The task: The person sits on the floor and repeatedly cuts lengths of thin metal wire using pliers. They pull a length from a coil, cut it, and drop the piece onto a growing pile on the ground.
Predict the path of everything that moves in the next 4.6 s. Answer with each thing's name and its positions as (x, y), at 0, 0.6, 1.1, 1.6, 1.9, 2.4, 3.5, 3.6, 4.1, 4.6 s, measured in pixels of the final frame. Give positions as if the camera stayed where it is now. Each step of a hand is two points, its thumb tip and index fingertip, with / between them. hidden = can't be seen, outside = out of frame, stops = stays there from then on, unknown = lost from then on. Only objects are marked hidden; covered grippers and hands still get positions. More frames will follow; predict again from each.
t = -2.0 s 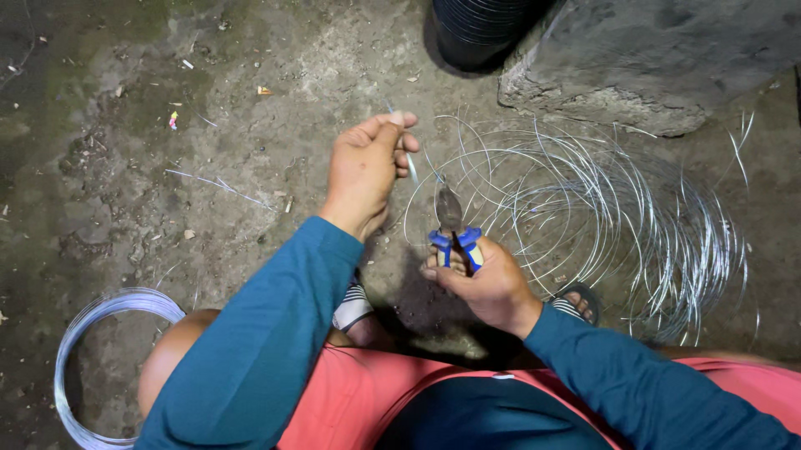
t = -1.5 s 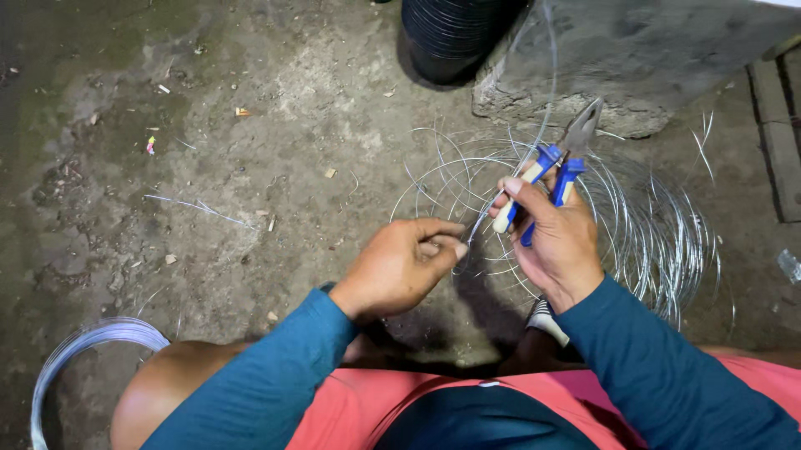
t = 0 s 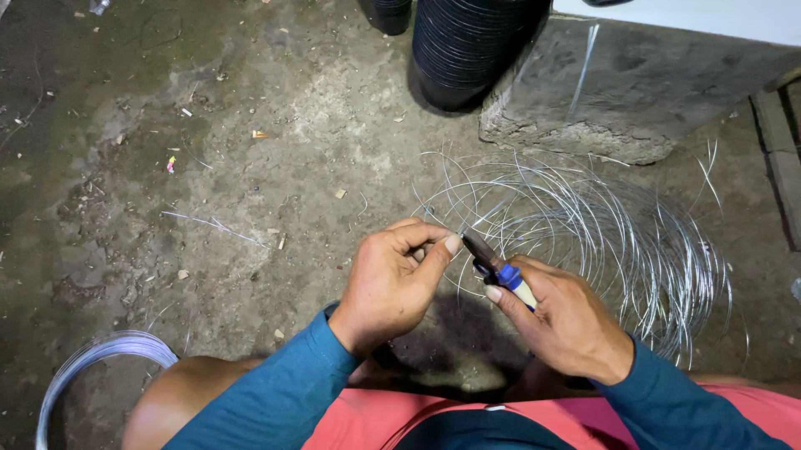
twisted bunch of wire strands: (526, 175) (506, 161) (494, 173) (482, 210) (482, 213) (480, 217) (504, 197) (504, 197) (524, 175) (522, 163)
right hand: (492, 295)/(498, 280) (496, 294)/(510, 289) (488, 292)/(512, 298) (486, 294)/(489, 277) (487, 292)/(494, 280) (484, 286)/(491, 272) (481, 291)/(491, 280) (483, 291)/(493, 283) (480, 292)/(487, 276) (480, 294)/(486, 287)

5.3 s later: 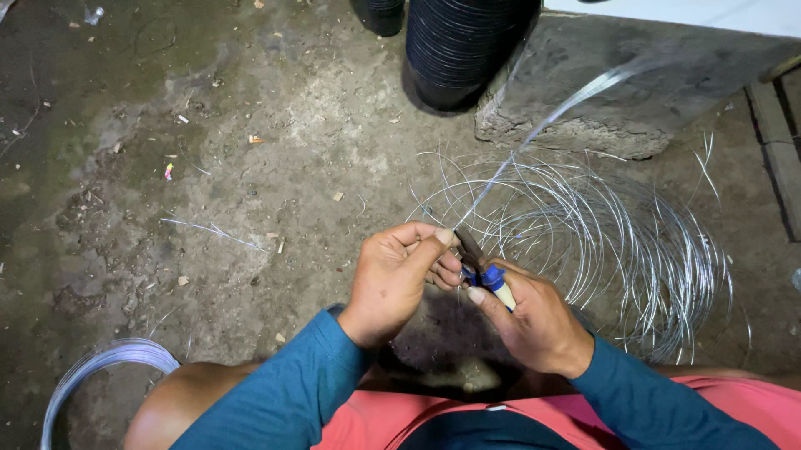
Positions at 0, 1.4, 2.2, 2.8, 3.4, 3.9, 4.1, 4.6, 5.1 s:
blue and cream handled pliers: (488, 274) (489, 354) (504, 346) stops
twisted bunch of wire strands: (532, 135) (579, 117) (513, 128) (488, 147) (544, 159) (459, 129) (417, 149) (446, 169) (399, 157)
left hand: (444, 240)/(455, 245) (460, 247)/(464, 237) (471, 272)/(475, 276) (456, 262)/(468, 251) (459, 267)/(463, 257) (459, 265)/(467, 260) (456, 267)/(462, 262) (456, 263)/(466, 259) (430, 249)/(438, 247)
right hand: (473, 295)/(481, 288) (512, 370)/(510, 365) (481, 253)/(477, 258) (475, 259)/(468, 243) (476, 259)/(470, 243) (475, 262)/(471, 251) (485, 261)/(487, 247) (478, 273)/(490, 262) (462, 272)/(461, 256)

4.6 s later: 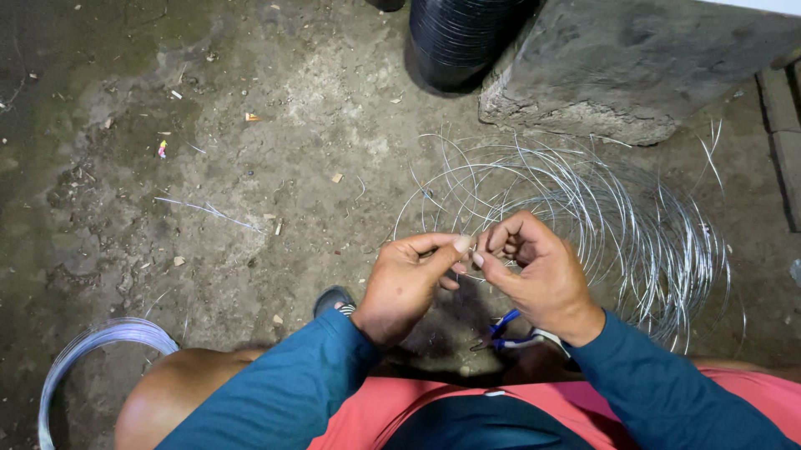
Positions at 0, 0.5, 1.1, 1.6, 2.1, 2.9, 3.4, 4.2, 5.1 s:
twisted bunch of wire strands: (453, 150) (412, 134) (386, 147) (375, 208) (370, 229) (358, 223) (171, 204) (212, 219) (212, 219)
thin silver wire strand: hidden hidden hidden hidden hidden hidden hidden (480, 269) (472, 246)
left hand: (459, 249)/(470, 246) (432, 235)/(440, 233) (436, 253)/(444, 254) (357, 197)/(367, 191) (285, 158)/(298, 158) (410, 246)/(417, 247) (241, 194)/(241, 208) (430, 286)/(436, 266) (469, 247)/(467, 244)
right hand: (482, 260)/(495, 249) (464, 259)/(464, 243) (445, 262)/(438, 262) (441, 283)/(447, 288) (444, 296)/(446, 301) (430, 280)/(427, 271) (470, 294)/(470, 285) (515, 253)/(517, 246) (491, 233)/(488, 224)

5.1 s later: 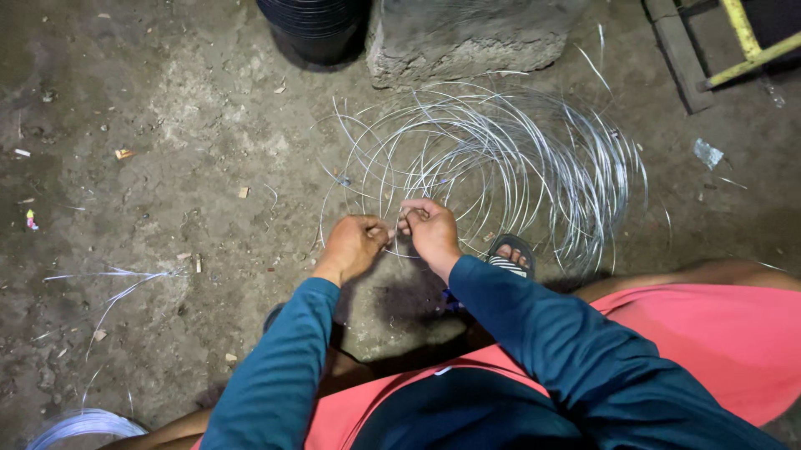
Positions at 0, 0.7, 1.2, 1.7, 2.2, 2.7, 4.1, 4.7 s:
thin silver wire strand: (394, 231) (375, 140) (312, 136) (352, 203) (376, 198) (338, 222) (269, 266) (290, 147)
left hand: (387, 237)/(385, 234) (248, 217)/(245, 208) (241, 188)/(253, 179) (336, 192)/(345, 177) (366, 214)/(376, 201) (315, 192)/(329, 178) outside (194, 201)/(138, 191)
right hand: (410, 212)/(404, 204) (502, 139)/(500, 135) (384, 203)/(375, 192) (360, 260)/(350, 249) (386, 190)/(388, 162) (350, 251)/(339, 236) (407, 251)/(410, 243) (409, 186)/(410, 185)

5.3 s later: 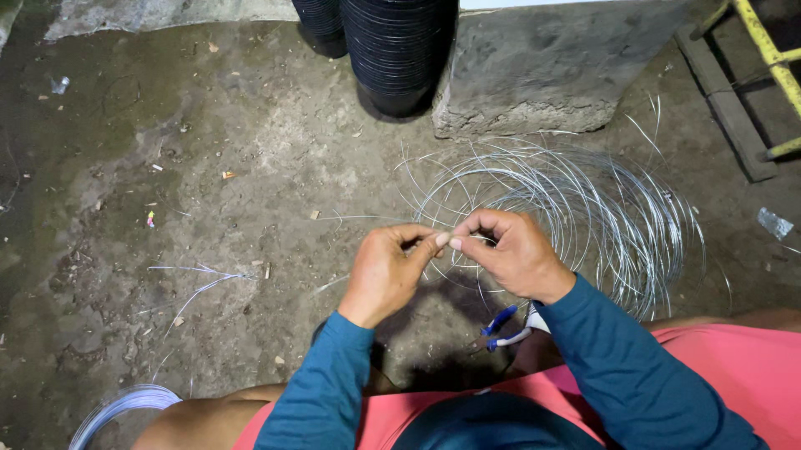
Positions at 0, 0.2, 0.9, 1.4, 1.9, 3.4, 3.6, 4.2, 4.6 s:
thin silver wire strand: (382, 220) (341, 270) (352, 302) (381, 197) (464, 265) (368, 189) (406, 203) (468, 275) (486, 258)
left hand: (442, 239)/(442, 240) (437, 237)/(433, 235) (439, 243)/(437, 240) (453, 261)/(451, 276) (459, 267)/(454, 264) (470, 273)/(461, 272) (464, 279)/(467, 289) (459, 286)/(465, 270) (453, 277)/(457, 270)
right hand: (455, 242)/(454, 241) (456, 240)/(450, 243) (452, 242)/(451, 245) (477, 283)/(465, 266) (481, 267)/(469, 274) (485, 271)/(477, 277) (486, 279)/(485, 272) (480, 283)/(484, 273) (541, 229)/(536, 235)

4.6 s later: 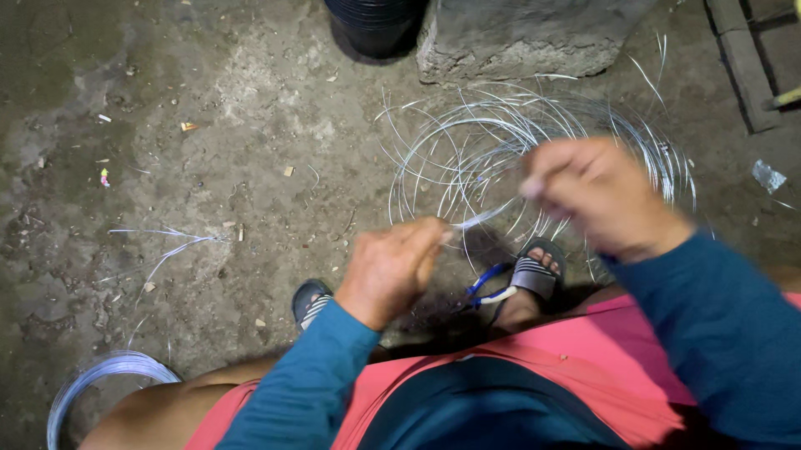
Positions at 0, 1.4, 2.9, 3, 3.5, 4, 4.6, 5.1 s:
thin silver wire strand: (476, 221) (349, 178) hidden hidden hidden hidden (183, 144) hidden
thin silver wire strand: hidden (453, 167) (347, 131) (361, 131) (326, 117) (302, 143) (350, 102) (445, 49)
left hand: (438, 243)/(443, 235) (331, 205)/(337, 186) unknown
right hand: (536, 188)/(531, 194) (457, 166)/(451, 150) (715, 67)/(703, 87) (748, 58)/(740, 74) (770, 7)/(761, 20) (556, 105)/(540, 104) (572, 90)/(558, 89) (570, 76)/(558, 76)

